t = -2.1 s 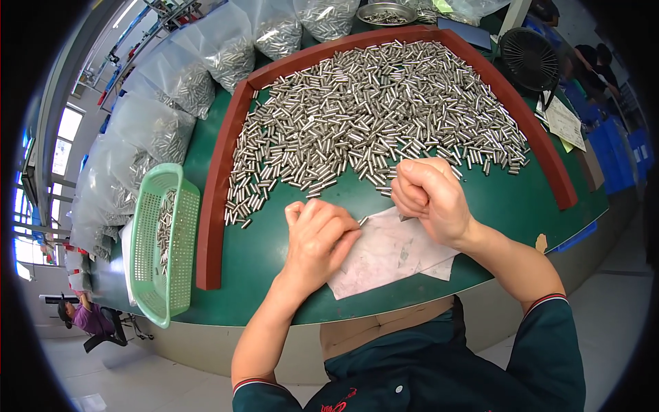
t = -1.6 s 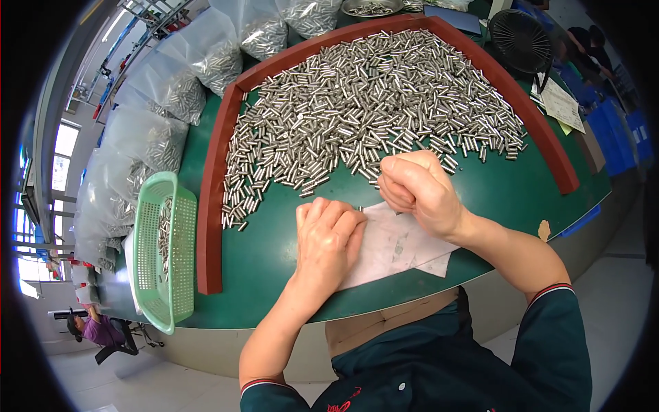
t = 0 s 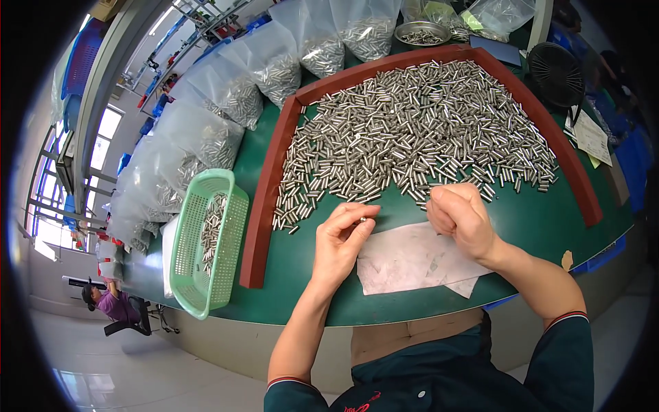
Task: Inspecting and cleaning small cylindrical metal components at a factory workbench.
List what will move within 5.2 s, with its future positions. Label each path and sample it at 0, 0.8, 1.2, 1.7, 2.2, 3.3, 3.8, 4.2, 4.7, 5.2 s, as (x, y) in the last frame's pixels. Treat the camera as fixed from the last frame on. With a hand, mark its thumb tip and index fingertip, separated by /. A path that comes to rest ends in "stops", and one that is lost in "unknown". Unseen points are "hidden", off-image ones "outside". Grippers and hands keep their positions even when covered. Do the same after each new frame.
pointed metal deburring tool: (439, 233) (428, 236) (427, 236) (426, 235) hidden (424, 225) stops
small metal cylinder: (364, 219) (411, 243) (410, 244) (411, 243) hidden hidden hidden hidden hidden hidden
left hand: (370, 223)/(375, 209) (404, 249)/(404, 244) (405, 250)/(403, 243) (405, 250)/(403, 244) (407, 248)/(406, 243) (353, 213)/(350, 208) (353, 214)/(348, 211) (361, 219)/(354, 210) (359, 206)/(362, 201) (360, 206)/(370, 202)
right hand: (433, 192)/(453, 223) (446, 182)/(457, 221) (443, 183)/(458, 221) (440, 196)/(454, 232) (427, 218)/(437, 244) (439, 185)/(456, 219) (439, 186)/(457, 220) unknown

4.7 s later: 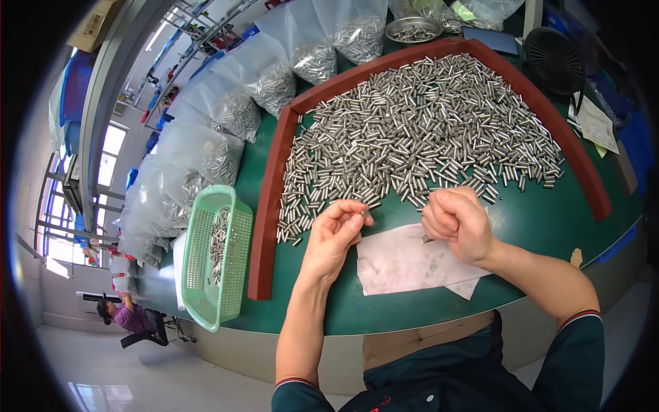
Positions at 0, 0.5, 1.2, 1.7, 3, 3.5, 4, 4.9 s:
small metal cylinder: hidden hidden (359, 210) (346, 208) (331, 223) hidden hidden hidden
left hand: (359, 216)/(361, 211) (360, 216)/(369, 211) (353, 216)/(349, 215) (338, 204)/(343, 206) (315, 197)/(336, 211) (354, 213)/(354, 211) (347, 210)/(355, 208) (358, 207)/(346, 212)

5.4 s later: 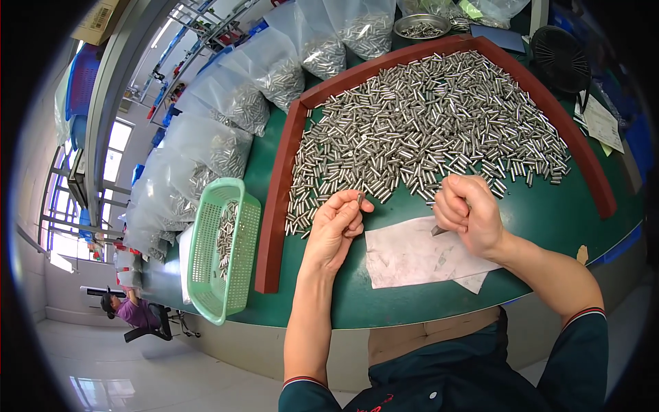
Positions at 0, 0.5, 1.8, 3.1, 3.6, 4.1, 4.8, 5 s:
small metal cylinder: (359, 199) (361, 202) (420, 244) (404, 236) (384, 223) hidden hidden hidden
left hand: (353, 201)/(357, 196) (355, 202)/(363, 200) (413, 250)/(405, 250) (403, 240)/(398, 238) (378, 221)/(390, 213) (361, 204)/(343, 210) (351, 205)/(357, 207) (354, 208)/(363, 203)
right hand: (449, 177)/(468, 212) (449, 177)/(468, 211) (451, 192)/(465, 227) (458, 168)/(480, 201) (453, 162)/(477, 191) (457, 159)/(477, 191) (454, 168)/(475, 201) (456, 170)/(476, 202)

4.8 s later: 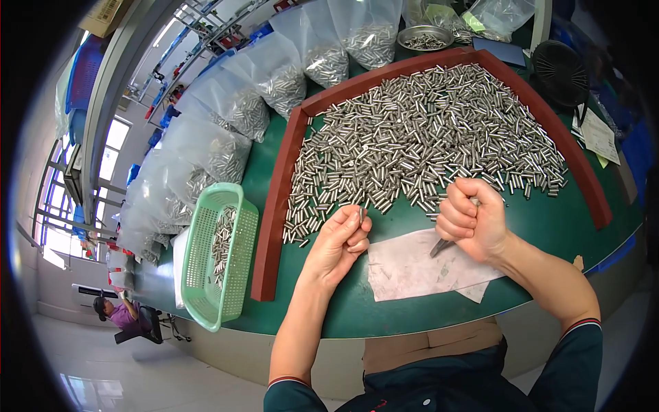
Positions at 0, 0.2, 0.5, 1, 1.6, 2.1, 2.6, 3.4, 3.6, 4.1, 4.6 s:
pointed metal deburring tool: (441, 245) (441, 246) (444, 229) (450, 238) (447, 238) (447, 239) (448, 241) (443, 238) (442, 240) (444, 238) (445, 236)
small metal cylinder: (361, 214) (365, 219) (418, 243) (429, 244) (428, 245) hidden hidden hidden hidden hidden hidden
small metal cylinder: hidden hidden hidden hidden hidden hidden hidden (354, 207) (352, 211) (424, 245) (423, 246)
left hand: (352, 213)/(358, 216) (355, 217)/(364, 212) (413, 249)/(409, 243) (421, 249)/(416, 249) (421, 251)/(416, 251) (421, 252)/(418, 250) (399, 233)/(406, 232) (349, 210)/(345, 209) (345, 216)/(339, 213) (415, 250)/(413, 246) (414, 252)/(410, 249)
right hand: (456, 179)/(475, 212) (457, 181)/(476, 212) (469, 170)/(484, 209) (461, 186)/(478, 223) (457, 191)/(474, 226) (444, 215)/(460, 243) (449, 198)/(467, 229) (454, 190)/(473, 223) (454, 190)/(472, 223) (461, 190)/(474, 225) (461, 189)/(474, 224)

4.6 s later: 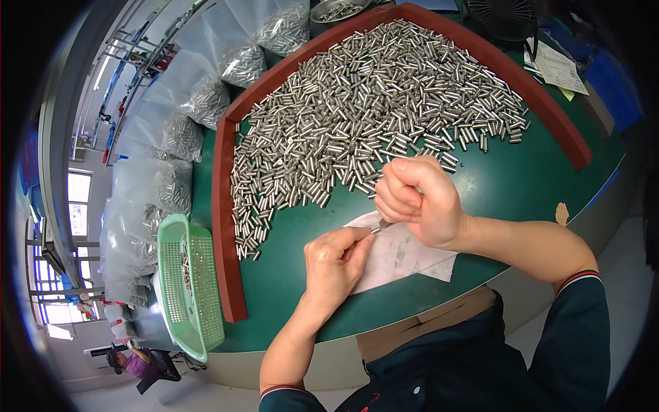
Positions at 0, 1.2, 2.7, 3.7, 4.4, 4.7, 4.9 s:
small metal cylinder: (376, 231) (374, 231) (378, 232) (376, 235) (330, 220) (327, 219) (312, 234)
left hand: (367, 240)/(362, 237) (363, 237)/(358, 235) (369, 242)/(364, 239) (370, 241)/(365, 241) (319, 222)/(331, 217) (317, 218)/(333, 211) (291, 216)/(313, 210)
right hand: (393, 163)/(420, 201) (379, 189)/(405, 221) (385, 172)/(415, 206) (382, 196)/(412, 230) (383, 191)/(411, 221) (382, 183)/(411, 217) unknown

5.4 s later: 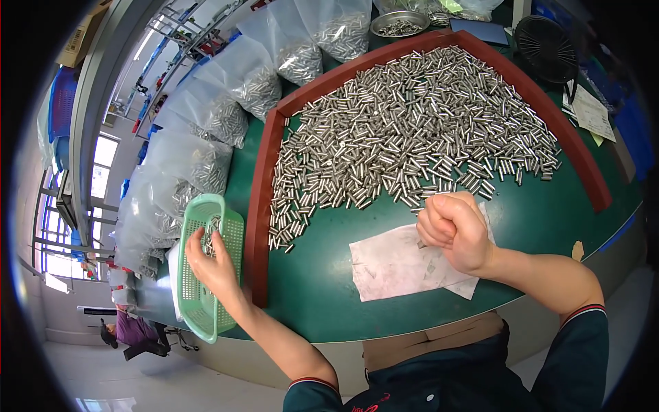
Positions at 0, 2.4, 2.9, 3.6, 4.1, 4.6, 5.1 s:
small metal cylinder: hidden hidden hidden (356, 204) (406, 240) stops
left hand: (210, 234)/(200, 230) (356, 213)/(362, 211) (346, 212)/(359, 210) (358, 210)/(351, 204) (397, 242)/(393, 241) (401, 249)/(393, 247) (401, 248)/(393, 248)

